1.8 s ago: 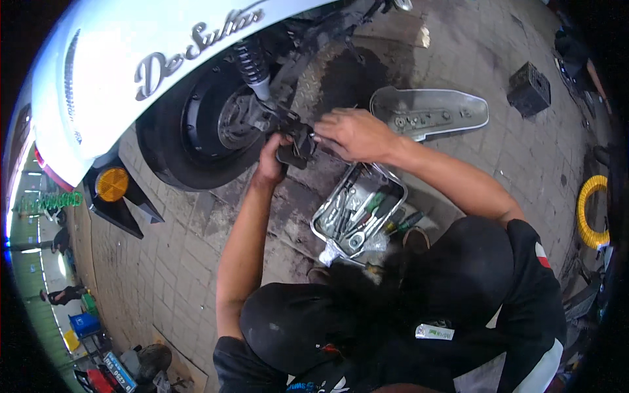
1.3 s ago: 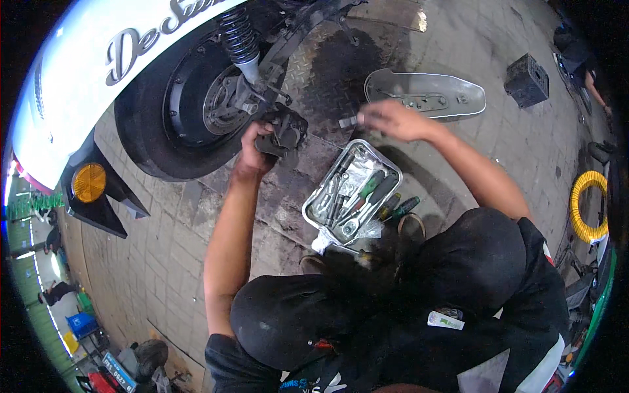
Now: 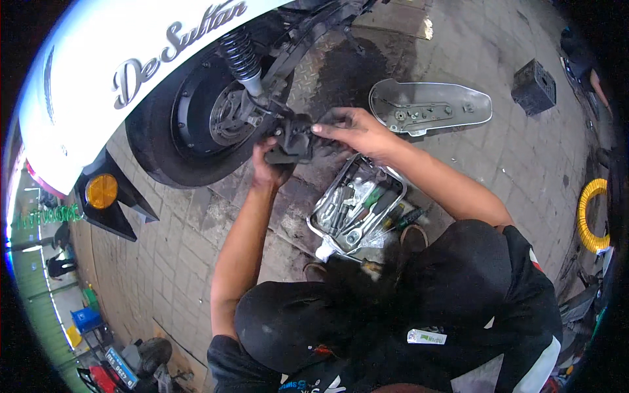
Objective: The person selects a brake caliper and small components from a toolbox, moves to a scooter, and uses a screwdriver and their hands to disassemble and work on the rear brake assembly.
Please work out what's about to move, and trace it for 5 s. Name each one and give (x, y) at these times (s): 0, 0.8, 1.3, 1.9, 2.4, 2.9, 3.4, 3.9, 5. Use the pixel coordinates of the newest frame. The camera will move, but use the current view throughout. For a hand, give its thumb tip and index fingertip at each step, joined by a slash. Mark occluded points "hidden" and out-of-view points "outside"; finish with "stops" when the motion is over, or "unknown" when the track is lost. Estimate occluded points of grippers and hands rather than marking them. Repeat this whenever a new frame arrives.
black brake caliper: (293, 140) (301, 134) (292, 141) (306, 100) (304, 104) stops
clear plastic parts packet: (365, 187) (365, 187) (365, 187) (365, 187) (365, 187) (358, 215) (355, 189) (351, 184) (355, 206)
left hand: (266, 136)/(287, 117) (268, 126)/(291, 113) (262, 126)/(278, 121) (301, 104)/(319, 127) (268, 132)/(310, 144) (358, 228)/(359, 211) (336, 199)/(328, 187) (343, 196)/(335, 187) (342, 187)/(343, 190)
right hand: (318, 131)/(320, 130) (319, 142)/(323, 130) (381, 163)/(376, 165) (348, 200)/(349, 182) (373, 225)/(367, 214) (362, 230)/(360, 230) (373, 170)/(370, 176) (355, 194)/(349, 181) (356, 208)/(353, 192)

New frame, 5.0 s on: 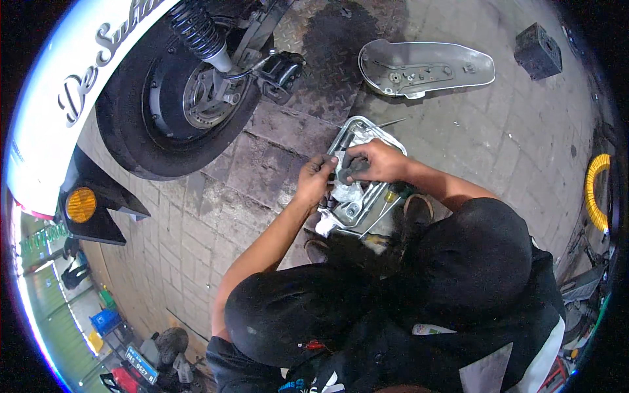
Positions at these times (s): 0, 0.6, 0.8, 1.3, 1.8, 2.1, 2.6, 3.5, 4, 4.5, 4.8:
clear plastic parts packet: (345, 182) (347, 177) (349, 173) (350, 179) (344, 169) (339, 169) (344, 175) (456, 30) outside hidden hidden
left hand: (336, 158)/(337, 161) (335, 156)/(337, 158) (335, 153)/(337, 156) (330, 150)/(332, 151) (328, 148)/(327, 146) (334, 153)/(327, 143) (340, 165)/(332, 134) (321, 157)/(317, 151) (301, 181)/(298, 180) (304, 214)/(298, 209) (335, 228)/(322, 213)
right hand: (352, 180)/(347, 163) (352, 174)/(350, 159) (351, 155)/(355, 142) (345, 170)/(344, 157) (350, 174)/(344, 158) (353, 173)/(349, 158) (356, 159)/(353, 145) (461, 32)/(461, 30) outside (429, 69)/(429, 67) (377, 182)/(374, 174)

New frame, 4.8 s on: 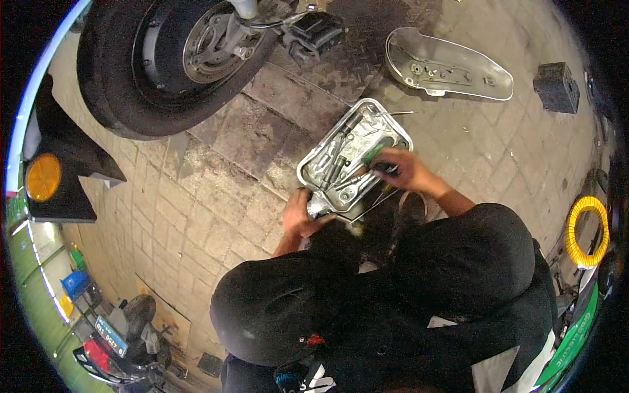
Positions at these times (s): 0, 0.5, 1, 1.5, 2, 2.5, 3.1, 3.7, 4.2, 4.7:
crumpled whitish plastic bag: (317, 205) (319, 195) (321, 189) (321, 175) (328, 193) (331, 194) stops
left hand: (322, 208)/(311, 191) (306, 180)/(302, 185) (307, 163)/(321, 160) (304, 173)/(314, 156) (319, 168)/(329, 162) (323, 179)/(330, 170) (330, 192)/(329, 169) (341, 197)/(320, 160) (344, 208)/(321, 162) (344, 199)/(325, 162)
right hand: (378, 171)/(376, 162) (332, 208)/(322, 184) (340, 194)/(327, 181) (337, 173)/(336, 161) (336, 193)/(328, 172) (338, 202)/(330, 183) (346, 199)/(340, 184) (350, 196)/(341, 186) (352, 205)/(333, 198) (350, 200)/(338, 182)

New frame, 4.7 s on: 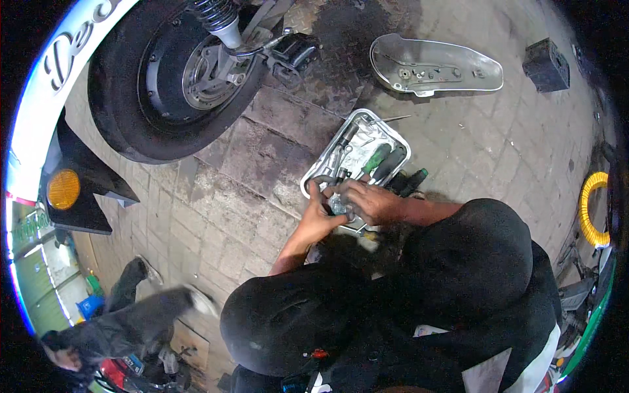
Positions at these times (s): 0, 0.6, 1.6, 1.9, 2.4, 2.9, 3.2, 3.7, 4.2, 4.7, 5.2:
crumpled whitish plastic bag: (338, 202) (332, 188) hidden hidden hidden hidden (326, 172) (328, 168) (323, 176) (324, 179) (330, 177)
left hand: (348, 208)/(327, 175) (308, 160)/(309, 157) (299, 150)/(314, 153) (300, 153)/(318, 153) (307, 159)/(325, 159) (307, 162)/(317, 163) (305, 165)/(325, 162) (323, 161)/(325, 153) (304, 158)/(309, 155) (302, 161)/(303, 159) (311, 159)/(311, 171)
right hand: (356, 210)/(342, 193) (330, 184)/(327, 173) (327, 181)/(322, 168) (325, 187)/(322, 172) (330, 198)/(323, 181) (332, 210)/(323, 189) (331, 188)/(326, 171) (340, 167)/(334, 156) (329, 185)/(328, 174) (339, 191)/(338, 180) (331, 189)/(335, 170)

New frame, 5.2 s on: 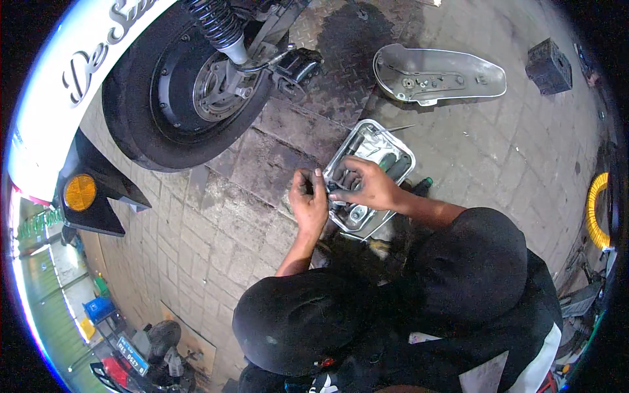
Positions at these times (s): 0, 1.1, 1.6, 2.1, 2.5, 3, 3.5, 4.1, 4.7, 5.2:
black brake caliper: (297, 70) (297, 70) (297, 70) (297, 70) (297, 70) (294, 94) (282, 59) (285, 59) (285, 64) (276, 73)
crumpled whitish plastic bag: (334, 187) (331, 177) (351, 177) (363, 158) (360, 166) stops
dark grey brake pad: hidden hidden (371, 157) (385, 142) (389, 151) (424, 158) (299, 65) (294, 75) (286, 79) hidden
left hand: (316, 170)/(316, 181) (332, 178)/(325, 181) (337, 181)/(340, 180) (335, 163)/(321, 160) (255, 98)/(290, 82) (252, 86)/(293, 67) (231, 64)/(272, 39) (241, 69)/(285, 42) (249, 80)/(268, 53) (220, 95)/(257, 61)
right hand: (335, 199)/(340, 180) (344, 183)/(342, 172) (363, 159)/(360, 157) (380, 145)/(380, 134) (381, 158)/(381, 145) (426, 160)/(426, 153) (328, 63)/(328, 58) (309, 62)/(317, 52) (318, 66)/(322, 48) (298, 64)/(286, 46)

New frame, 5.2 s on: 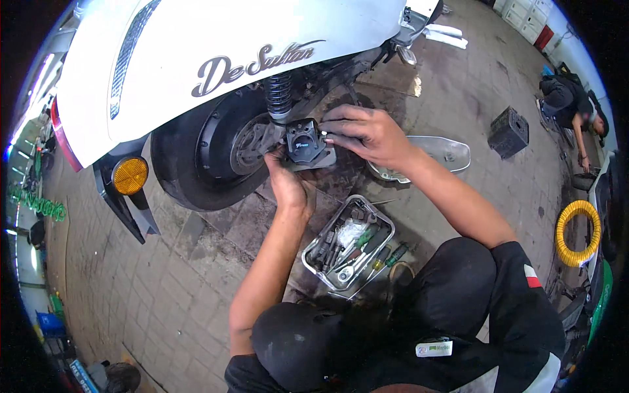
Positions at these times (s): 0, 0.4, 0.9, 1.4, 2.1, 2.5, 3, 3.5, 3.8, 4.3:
black brake caliper: (308, 144) (305, 143) (296, 147) (299, 150) (300, 153) (308, 136) (284, 139) (296, 142) (315, 125) (326, 127)
left hand: (262, 150)/(292, 132) (266, 147)/(298, 130) (300, 161)/(283, 137) (309, 158)/(287, 139) (307, 160)/(292, 143) (305, 150)/(297, 136) (253, 143)/(287, 109) (253, 147)/(288, 115) (296, 113)/(326, 104) (298, 115)/(313, 102)
right hand: (333, 140)/(327, 126) (329, 139)/(322, 126) (322, 140)/(319, 129) (317, 156)/(308, 121) (316, 153)/(303, 127) (328, 143)/(323, 115) (375, 159)/(372, 146) (396, 256)/(387, 241) (399, 269)/(390, 250) (385, 272)/(378, 254)

